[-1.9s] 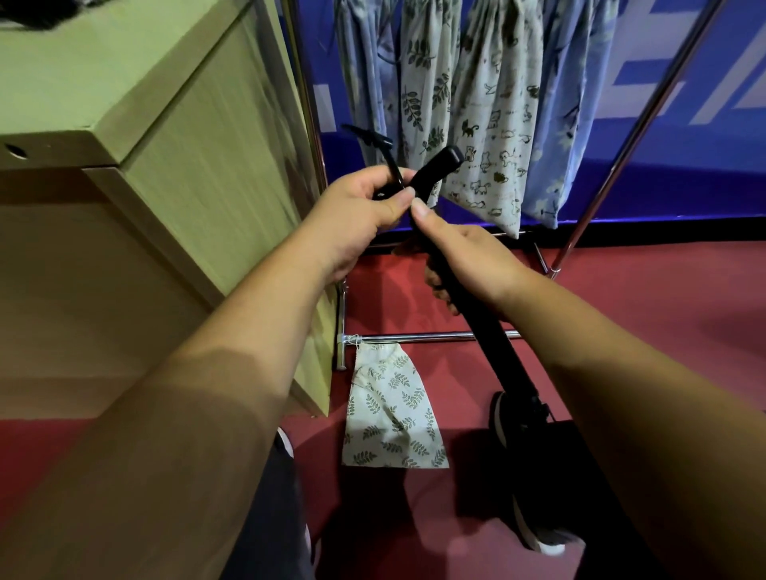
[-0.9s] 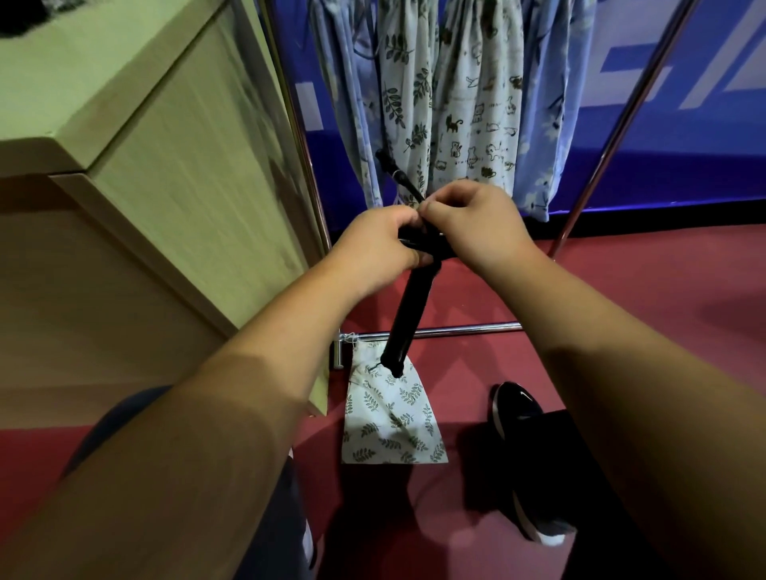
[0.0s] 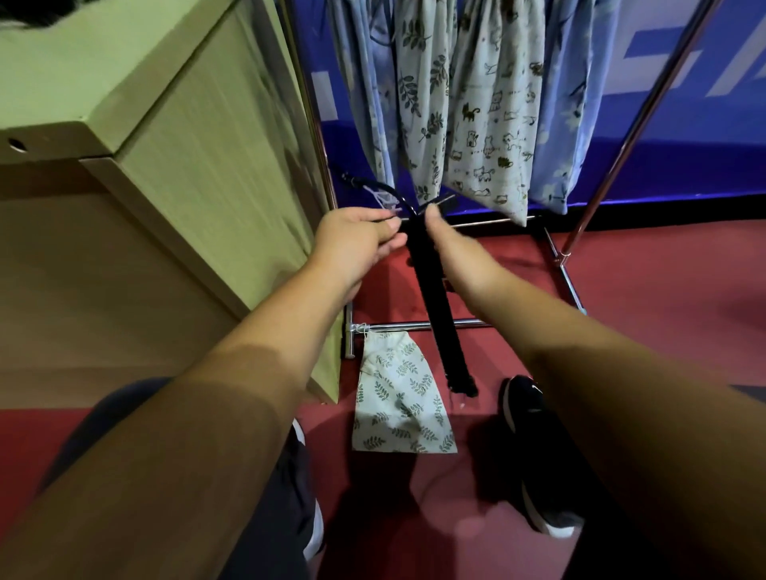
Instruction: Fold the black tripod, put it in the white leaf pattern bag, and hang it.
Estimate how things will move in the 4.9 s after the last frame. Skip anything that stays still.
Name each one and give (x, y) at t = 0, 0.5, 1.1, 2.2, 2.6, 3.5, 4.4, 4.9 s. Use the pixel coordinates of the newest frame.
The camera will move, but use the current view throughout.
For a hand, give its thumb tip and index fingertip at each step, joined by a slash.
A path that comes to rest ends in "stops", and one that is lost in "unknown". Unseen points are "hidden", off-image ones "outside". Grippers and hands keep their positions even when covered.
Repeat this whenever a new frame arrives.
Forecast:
black tripod (pump-like, with hose): (436, 299) (462, 381) (446, 397) (464, 357) (436, 346) (471, 304) (476, 314) (511, 343)
white leaf pattern bag: (401, 398) (401, 398) (401, 383) (398, 337) (389, 333) (395, 277) (382, 293) (348, 301)
left hand: (395, 231)/(396, 223) (396, 303)/(396, 319) (383, 367)/(381, 361) (376, 283)/(351, 275) (393, 283)/(391, 310) (353, 216)/(358, 229) (358, 227)/(363, 229) (349, 220)/(351, 229)
right hand: (423, 202)/(406, 246) (426, 296)/(429, 331) (420, 335)/(425, 356) (414, 285)/(419, 282) (400, 262)/(400, 267) (434, 238)/(438, 235) (425, 242)/(432, 250) (438, 291)/(454, 293)

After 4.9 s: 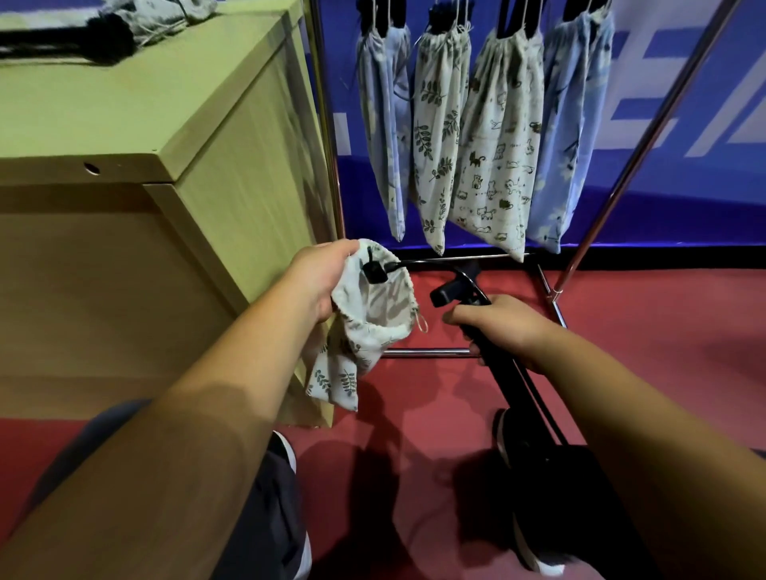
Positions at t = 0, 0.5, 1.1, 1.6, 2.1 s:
black tripod (pump-like, with hose): (509, 371) (474, 367) (476, 379) (477, 371) (414, 304)
white leaf pattern bag: (359, 323) (384, 333) (389, 335) (423, 331) (424, 352)
left hand: (361, 248)/(362, 256) (406, 272)/(403, 281) (433, 288)/(433, 293) (456, 293)/(461, 295) (425, 319)/(431, 308)
right hand: (442, 318)/(457, 321) (403, 356)/(414, 341) (410, 329)/(423, 339) (434, 307)/(420, 309) (434, 302)/(420, 310)

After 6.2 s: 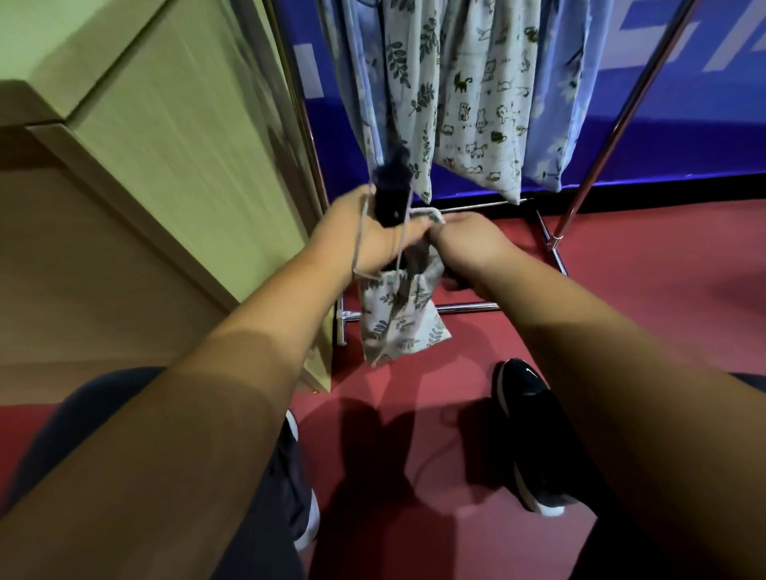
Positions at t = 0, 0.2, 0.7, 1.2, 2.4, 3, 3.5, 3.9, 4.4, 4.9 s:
black tripod (pump-like, with hose): (391, 209) (405, 228) (437, 284) (437, 282) (433, 228) (461, 201) (430, 224) (429, 254) (424, 291) (413, 265)
white leaf pattern bag: (401, 309) (403, 312) (426, 317) (389, 332) (399, 309) (414, 287) (399, 301) (413, 328) (413, 343) (400, 346)
left hand: (414, 236)/(403, 241) (436, 253)/(411, 257) (370, 268)/(354, 268) (362, 227)/(348, 250) (349, 130)/(392, 182) (313, 109)/(349, 192) (316, 117)/(361, 195) (396, 165)/(355, 230) (411, 166)/(376, 240) (420, 210)/(354, 233)
right hand: (429, 234)/(428, 244) (435, 225)/(432, 236) (459, 252)/(466, 263) (471, 296)/(482, 288) (431, 190)/(437, 175) (514, 162)/(513, 164) (525, 141)/(493, 189) (445, 194)/(470, 238) (442, 178)/(434, 235) (439, 201)/(441, 256)

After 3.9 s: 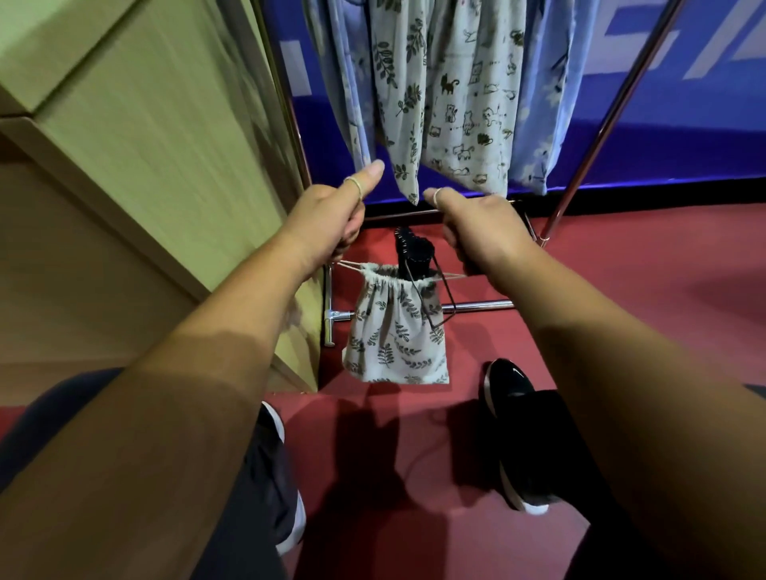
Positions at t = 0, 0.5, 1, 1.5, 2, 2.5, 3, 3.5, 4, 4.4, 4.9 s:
black tripod (pump-like, with hose): (414, 255) (409, 292) (398, 266) (406, 278) (409, 253) (402, 292) (420, 296) (432, 309) (462, 311) (635, 221) outside
white leaf pattern bag: (397, 329) (397, 344) (384, 347) (411, 347) (405, 306) (393, 341) (409, 349) (427, 372) (438, 388) (560, 424) outside
left hand: (381, 165)/(340, 230) (396, 166)/(361, 240) (405, 210)/(339, 233) (410, 198)/(359, 240) (408, 196)/(405, 204) (420, 228)/(401, 235) (379, 260)/(409, 227) (422, 246)/(434, 247) (468, 220)/(461, 243) outside/(718, 6) unknown
right hand: (430, 195)/(455, 239) (428, 179)/(419, 236) (424, 202)/(426, 257) (432, 171)/(452, 228) (422, 179)/(417, 209) (407, 213)/(394, 222) (401, 207)/(393, 226) (429, 207)/(415, 218) (499, 195)/(497, 216) outside unknown

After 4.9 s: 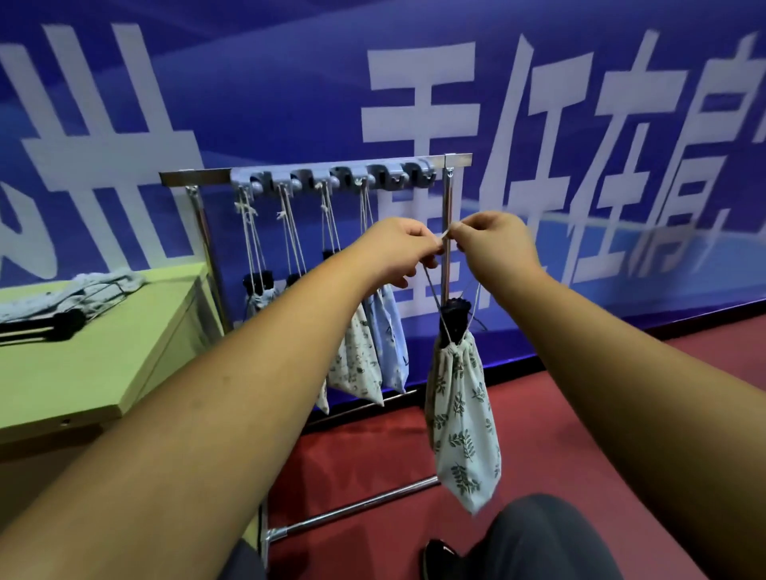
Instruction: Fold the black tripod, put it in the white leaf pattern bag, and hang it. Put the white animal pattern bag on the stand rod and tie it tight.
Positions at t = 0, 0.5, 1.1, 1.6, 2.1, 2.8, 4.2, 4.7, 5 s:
black tripod (pump-like, with hose): (454, 321) (444, 278) (403, 241) (394, 238) (400, 254) hidden hidden hidden hidden
white leaf pattern bag: (462, 419) (451, 350) (417, 307) (411, 305) (411, 322) stops
white animal pattern bag: (84, 294) (84, 294) (84, 294) (84, 294) (84, 294) (84, 294) (133, 287) (135, 273) (147, 239)
left hand: (439, 240)/(440, 255) (429, 216)/(433, 229) (396, 179)/(388, 192) (382, 179)/(389, 176) (382, 205)/(390, 205) (308, 261)/(316, 272) (93, 274)/(101, 290) (84, 237)/(100, 258) (64, 199)/(67, 188)
right hand: (456, 222)/(449, 236) (444, 200)/(439, 212) (406, 170)/(402, 181) (402, 169)/(397, 175) (411, 202)/(406, 205) (337, 214)/(330, 219) (135, 295)/(131, 307) (139, 295)/(137, 307) (129, 290)/(150, 285)

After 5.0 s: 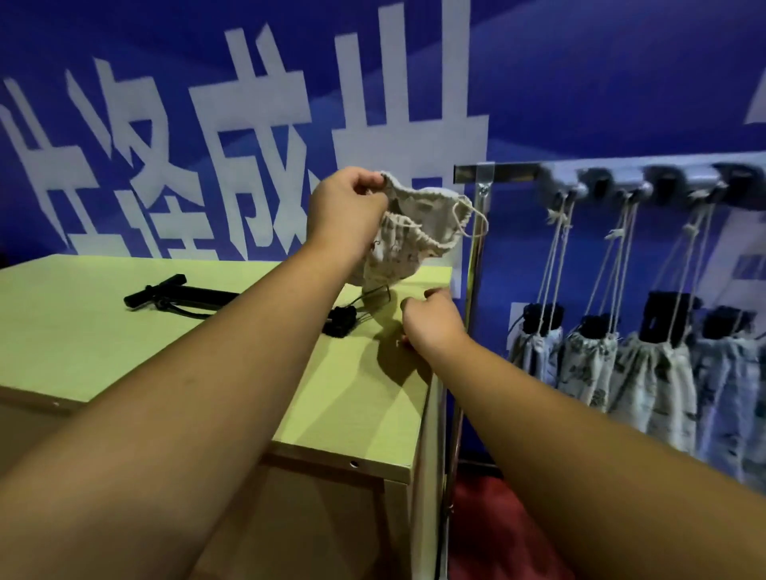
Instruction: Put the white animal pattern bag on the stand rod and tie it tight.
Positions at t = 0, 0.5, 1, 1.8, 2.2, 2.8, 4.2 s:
white animal pattern bag: (409, 237) (431, 258) (425, 288) (283, 435) (295, 448) (289, 487) (496, 486)
small metal pin: (250, 394) (250, 394) (250, 394) (250, 394) (250, 394) hidden outside
left hand: (380, 195)/(385, 182) (472, 135)/(477, 86) (426, 201)/(504, 140) (100, 430)/(84, 438) (164, 455)/(130, 464) (198, 472)/(188, 484) (559, 508)/(541, 529)
right hand: (407, 303)/(422, 297) (564, 140)/(484, 222) (521, 190)/(482, 214) (323, 461)/(327, 495) (259, 490)/(300, 501) (230, 391)/(273, 397) outside

